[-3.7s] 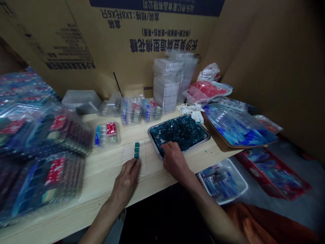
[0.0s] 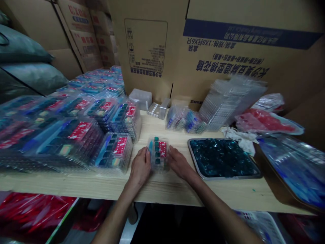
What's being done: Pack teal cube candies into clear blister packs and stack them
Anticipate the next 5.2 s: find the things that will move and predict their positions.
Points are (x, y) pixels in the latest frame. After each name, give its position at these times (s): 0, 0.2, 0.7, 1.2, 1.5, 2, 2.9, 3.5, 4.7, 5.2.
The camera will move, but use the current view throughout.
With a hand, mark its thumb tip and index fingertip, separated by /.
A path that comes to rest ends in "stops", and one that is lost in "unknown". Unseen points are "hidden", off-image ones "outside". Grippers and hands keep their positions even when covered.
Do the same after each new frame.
clear blister insert for cubes: (157, 153) (155, 153) (156, 153) (156, 153) (149, 152) (106, 143) (110, 145) stops
blister tray with red packet and blue tube: (160, 153) (159, 153) (159, 154) (160, 153) (154, 152) (111, 148) (118, 145) stops
blister tray with red packet and blue tube: hidden hidden hidden hidden hidden (157, 152) (157, 152) (152, 133) hidden hidden
teal cube candy: (158, 162) (155, 162) (154, 165) (155, 166) (148, 169) hidden hidden hidden hidden hidden
left hand: (149, 151)/(149, 146) (146, 151)/(146, 145) (147, 150)/(149, 147) (149, 150)/(149, 145) (139, 147)/(137, 141) (117, 160)/(114, 148) (149, 162)/(146, 147) (162, 142)/(159, 132) unknown
right hand: (168, 153)/(165, 148) (166, 156)/(164, 150) (168, 158)/(164, 153) (168, 157)/(167, 148) (160, 151)/(163, 141) unknown

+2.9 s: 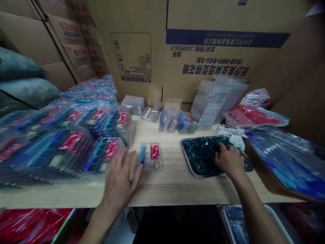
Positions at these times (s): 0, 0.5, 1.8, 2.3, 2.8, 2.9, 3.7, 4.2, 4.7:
blister tray with red packet and blue tube: (151, 156) (143, 138) hidden hidden (145, 139) stops
clear blister insert for cubes: hidden hidden hidden hidden (267, 124) (227, 135) (170, 166) (182, 172) (182, 172)
left hand: (139, 166)/(135, 152) (154, 145)/(151, 136) unknown
right hand: (214, 152)/(217, 145) (215, 152)/(214, 151) (284, 153)/(292, 147) (262, 155)/(265, 143) (279, 136)/(270, 130) (244, 135)/(236, 132) (212, 147)/(211, 145) (189, 147)/(188, 147) (181, 154)/(180, 154)

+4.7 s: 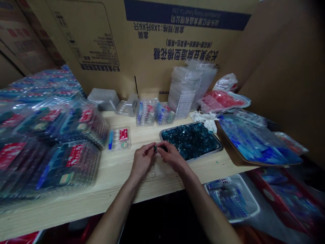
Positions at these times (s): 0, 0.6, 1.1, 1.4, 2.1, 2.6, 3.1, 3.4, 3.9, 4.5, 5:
teal cube candy: (155, 148) (139, 152) (149, 150) (152, 150) stops
left hand: (156, 148)/(156, 142) (141, 152)/(140, 148) (146, 150)/(151, 148) (147, 154)/(152, 153) (147, 153)/(149, 155) (144, 151)/(146, 154) (168, 138)/(173, 137) (178, 139)/(179, 137) (161, 145)/(164, 142) (154, 150)/(153, 148) (151, 156)/(156, 155)
right hand: (157, 149)/(157, 148) (157, 160)/(155, 160) (156, 161)/(153, 160) (155, 158)/(153, 149) (154, 156)/(151, 147) (154, 155)/(151, 146) (181, 143)/(178, 139) (181, 148)/(178, 139) (165, 149)/(163, 140) (155, 155)/(154, 151) (158, 161)/(154, 156)

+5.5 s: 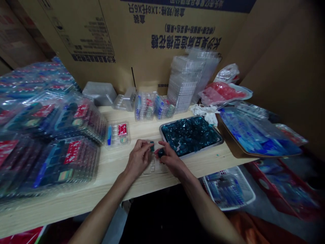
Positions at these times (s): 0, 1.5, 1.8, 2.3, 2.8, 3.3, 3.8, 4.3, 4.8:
clear blister insert for cubes: (152, 159) (152, 158) (152, 158) (152, 157) (152, 157) (150, 148) (148, 155) stops
teal cube candy: hidden hidden hidden hidden hidden (158, 159) (147, 146) (148, 151) (147, 152)
left hand: (152, 150)/(157, 146) (149, 149)/(147, 145) (150, 152)/(148, 147) (149, 153)/(151, 152) (152, 156)/(156, 154) (156, 155)/(160, 153) (147, 147)/(146, 143) (147, 151)/(146, 147) (150, 160)/(154, 158)
right hand: (160, 159)/(158, 143) (157, 158)/(147, 149) (156, 158)/(147, 149) (164, 152)/(162, 142) (165, 156)/(162, 144) (161, 161)/(156, 144) (160, 160)/(148, 144) (163, 160)/(153, 149) (162, 153)/(161, 144)

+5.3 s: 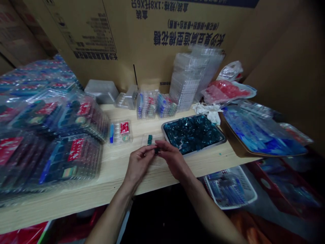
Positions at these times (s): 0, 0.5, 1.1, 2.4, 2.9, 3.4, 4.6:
blister tray with red packet and blue tube: (121, 132) (121, 132) (121, 132) (120, 135) (127, 143) (129, 144) (39, 166)
clear blister insert for cubes: (150, 146) (150, 146) (149, 149) (152, 154) (123, 143) (126, 144) (24, 166)
teal cube candy: (150, 137) (150, 137) (151, 137) (149, 145) (120, 132) (124, 132) hidden
teal cube candy: (150, 142) (150, 142) (150, 142) (151, 150) (121, 137) (125, 137) hidden
teal cube candy: hidden hidden (149, 147) (152, 155) (122, 142) (127, 143) hidden
teal cube candy: (157, 150) (155, 150) (148, 153) (153, 159) (123, 148) (128, 149) hidden
left hand: (157, 151)/(157, 147) (156, 154)/(152, 146) (146, 158)/(149, 158) (119, 146)/(115, 136) (116, 149)/(116, 145) (124, 149)/(124, 142) (72, 177)/(62, 163)
right hand: (160, 152)/(156, 143) (159, 153)/(155, 150) (161, 161)/(153, 152) (165, 148)/(162, 148) (134, 128)/(132, 126) (140, 137)/(140, 138) (88, 155)/(83, 149)

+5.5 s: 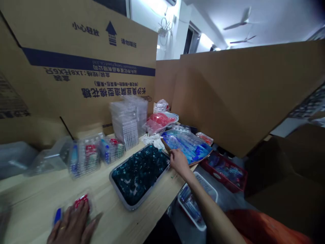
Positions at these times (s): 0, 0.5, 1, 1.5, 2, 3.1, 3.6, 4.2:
clear blister insert for cubes: hidden hidden (160, 150) (100, 197) (91, 220) outside (86, 228) (88, 233)
right hand: (171, 156)/(169, 153) (176, 148)/(170, 139) (166, 144)/(163, 142) (95, 236)/(98, 197) (90, 229)/(84, 203) (187, 141)/(192, 135) (139, 172)/(135, 165) (150, 185)/(146, 182)

